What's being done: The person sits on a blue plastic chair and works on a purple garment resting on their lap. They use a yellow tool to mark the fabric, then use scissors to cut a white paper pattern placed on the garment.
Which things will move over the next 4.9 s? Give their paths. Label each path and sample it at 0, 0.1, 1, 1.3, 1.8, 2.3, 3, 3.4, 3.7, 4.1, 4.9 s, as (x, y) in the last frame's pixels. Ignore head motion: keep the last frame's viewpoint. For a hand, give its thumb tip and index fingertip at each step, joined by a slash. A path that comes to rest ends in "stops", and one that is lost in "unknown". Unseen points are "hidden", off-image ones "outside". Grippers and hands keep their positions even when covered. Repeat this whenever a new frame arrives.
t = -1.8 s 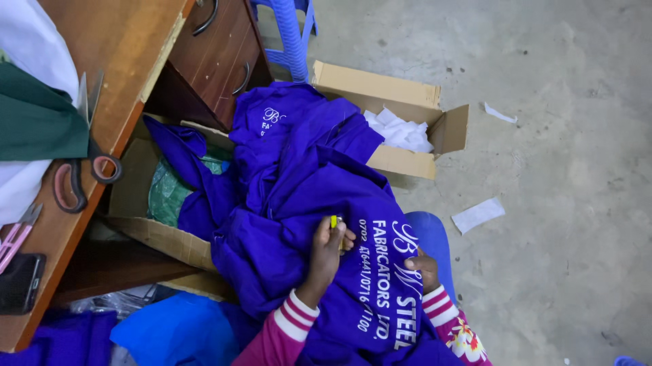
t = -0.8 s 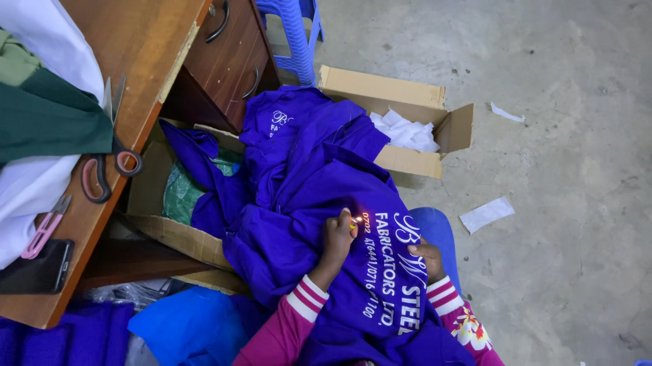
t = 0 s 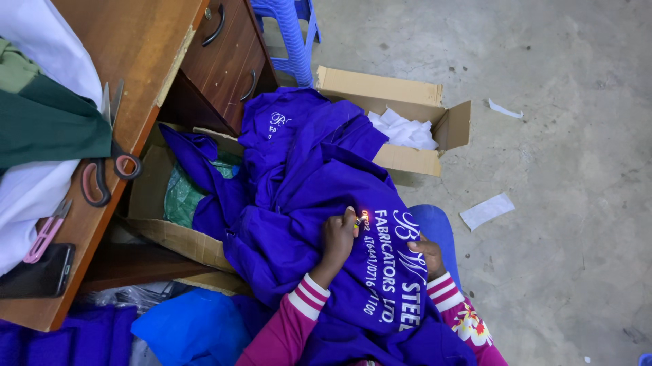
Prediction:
purple embroidered work garment: (336, 256) (336, 257) (338, 257) (340, 255) (342, 254) (344, 252) (345, 252) (351, 251) stops
yellow lighter: (356, 226) (356, 226) (358, 232) (360, 235) (365, 241) hidden hidden hidden hidden (384, 287) (381, 220)
left hand: (354, 213)/(357, 242) (354, 214)/(357, 243) (358, 222)/(352, 250) (361, 230)/(351, 254) (367, 237)/(356, 260) (368, 243)/(356, 265) (376, 251)/(361, 271) (379, 262)/(361, 282) (370, 283)/(355, 301) (387, 281)/(369, 305) (381, 215)/(372, 242)
right hand: (409, 253)/(394, 227) (409, 253)/(394, 227) (411, 248)/(398, 225) (414, 237)/(400, 226) (417, 231)/(400, 223) (420, 224)/(404, 214) (424, 220)/(406, 210) (426, 218)/(405, 207) (425, 216)/(398, 208) (423, 216)/(395, 211) (425, 223)/(397, 218)

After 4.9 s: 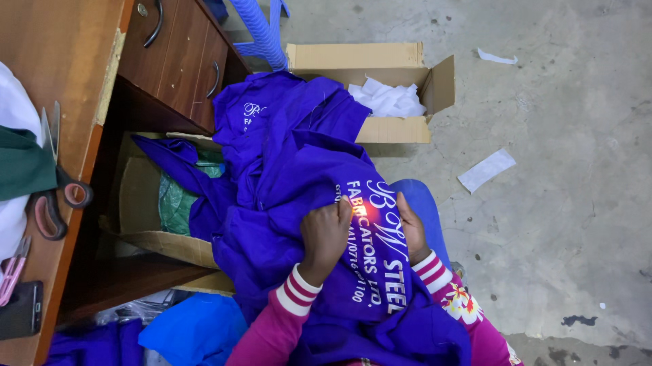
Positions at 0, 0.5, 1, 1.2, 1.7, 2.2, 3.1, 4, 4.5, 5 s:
yellow lighter: (348, 209) hidden hidden hidden (340, 197) (386, 278) (333, 242) (352, 255) (352, 251) (357, 250)
left hand: (346, 206)/(342, 234) (342, 203)/(344, 226) (346, 208)/(341, 232) (346, 209)/(341, 233) (340, 190)/(335, 219) (390, 271)/(373, 292) (326, 229)/(333, 265) (355, 241)/(352, 271) (354, 250)/(348, 261) (357, 242)/(353, 268)
right hand: (399, 204)/(370, 203) (400, 203)/(373, 202) (400, 204)/(372, 203) (401, 204)/(373, 203) (400, 212)/(371, 212) (404, 197)/(362, 200) (414, 219)/(384, 219) (412, 224)/(388, 222) (409, 228)/(382, 227) (408, 226)/(382, 226)

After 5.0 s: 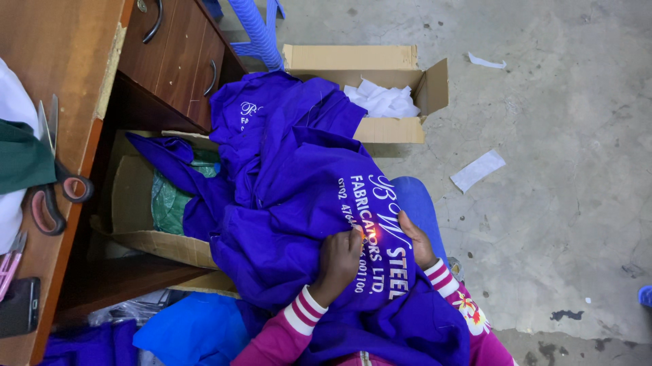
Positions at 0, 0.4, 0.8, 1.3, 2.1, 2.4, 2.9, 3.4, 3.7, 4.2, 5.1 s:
yellow lighter: (362, 240) (365, 248) (368, 256) (372, 266) (378, 265) (383, 307) (369, 278) (357, 255) (362, 254) (368, 261) (352, 259)
left hand: (361, 232)/(357, 258) (362, 243)/(358, 268) (362, 254)/(355, 276) (374, 266)/(367, 288) (380, 262)/(371, 290) (379, 290)/(384, 328) (399, 319)/(395, 325) (355, 241)/(364, 276) (358, 244)/(359, 277) (369, 262)/(368, 286) (350, 259)/(349, 283)
right hand: (409, 218)/(383, 218) (410, 214)/(383, 213) (406, 212)/(382, 211) (403, 209)/(372, 208) (408, 246)/(418, 218) (412, 276)/(404, 260) (381, 247)/(369, 222) (398, 219)/(393, 206) (412, 214)/(377, 207) (432, 218)/(372, 209) (410, 221)/(377, 210)

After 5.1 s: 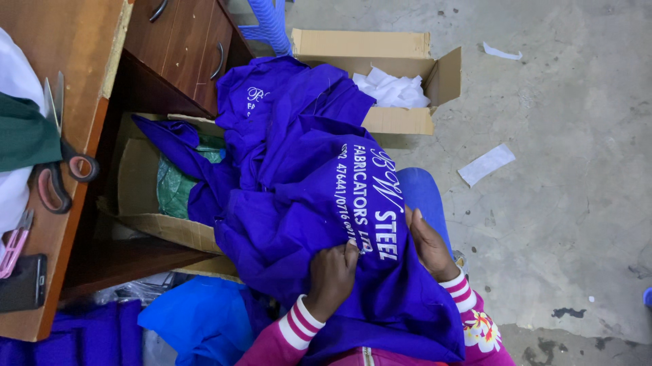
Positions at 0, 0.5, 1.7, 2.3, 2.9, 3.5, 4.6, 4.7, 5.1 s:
purple embroidered work garment: (329, 232) (327, 229) (314, 213) (331, 209) (320, 232) (332, 229) (339, 235) (334, 234) (330, 240)
yellow lighter: (356, 249) (350, 242) (347, 123) (248, 108) (340, 317) (342, 273) (298, 236) (278, 242) (261, 243)
left hand: (354, 250)/(352, 274) (346, 241)/(343, 268) (364, 149)/(353, 113) (274, 115)/(263, 115) (336, 322)/(340, 326) (334, 277)/(342, 280) (286, 253)/(295, 248) (276, 263)/(278, 248) (270, 247)/(268, 244)
right hand: (416, 212)/(383, 201) (404, 220)/(387, 204) (355, 308)/(359, 298) (393, 221)/(392, 205) (443, 209)/(414, 180) (394, 229)/(404, 241) (416, 208)/(415, 225) (413, 208)/(412, 224) (387, 251)/(395, 208)

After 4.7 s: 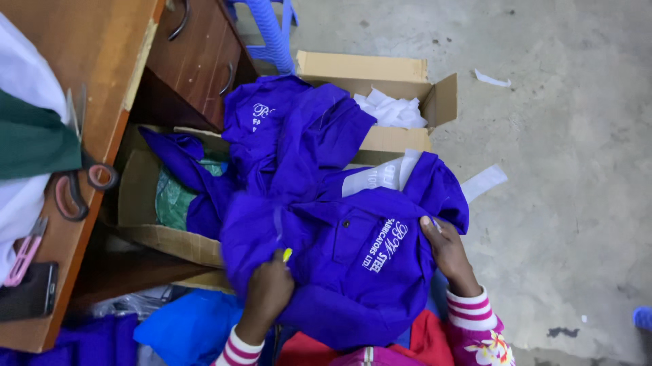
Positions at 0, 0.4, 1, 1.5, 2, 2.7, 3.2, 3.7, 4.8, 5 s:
yellow lighter: (286, 256) (273, 256) (352, 193) (342, 187) (271, 184) (48, 212) (61, 224) stops
pink thread snips: (25, 254) (25, 254) (25, 254) (25, 254) (25, 254) (16, 257) (183, 252) (333, 248) (358, 255) (356, 257)
left hand: (285, 276)/(286, 262) (283, 260)/(281, 257) (360, 205)/(357, 196) (345, 197)/(349, 188) (281, 190)/(274, 178) (66, 234)/(41, 221) (22, 250)/(29, 245) (322, 260)/(331, 254) (360, 268)/(370, 265) (359, 267)/(367, 266)
right hand: (423, 224)/(421, 239) (400, 265)/(405, 224) (400, 236)/(395, 222) (362, 246)/(366, 239) (376, 254)/(369, 225) (374, 243)/(364, 221) (373, 245)/(360, 229) (386, 232)/(376, 224) (389, 232)/(375, 231) (390, 230)/(376, 229)

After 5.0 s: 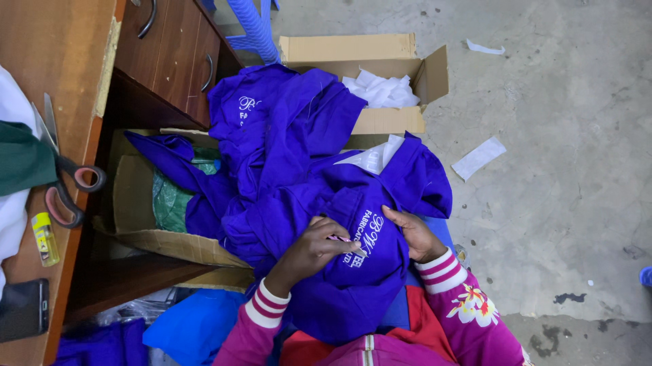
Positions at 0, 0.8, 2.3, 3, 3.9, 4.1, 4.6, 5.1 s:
pink thread snips: (347, 245) (343, 236) (355, 230) (333, 248) (330, 259) stops
left hand: (350, 255)/(359, 253) (350, 248)/(359, 242) (357, 241)/(368, 230) (338, 260)/(343, 246) (332, 270)/(339, 257) stops
right hand: (382, 214)/(368, 215) (381, 216)/(370, 217) (378, 218)/(372, 209) (388, 229)/(362, 233) (375, 240)/(362, 243) stops

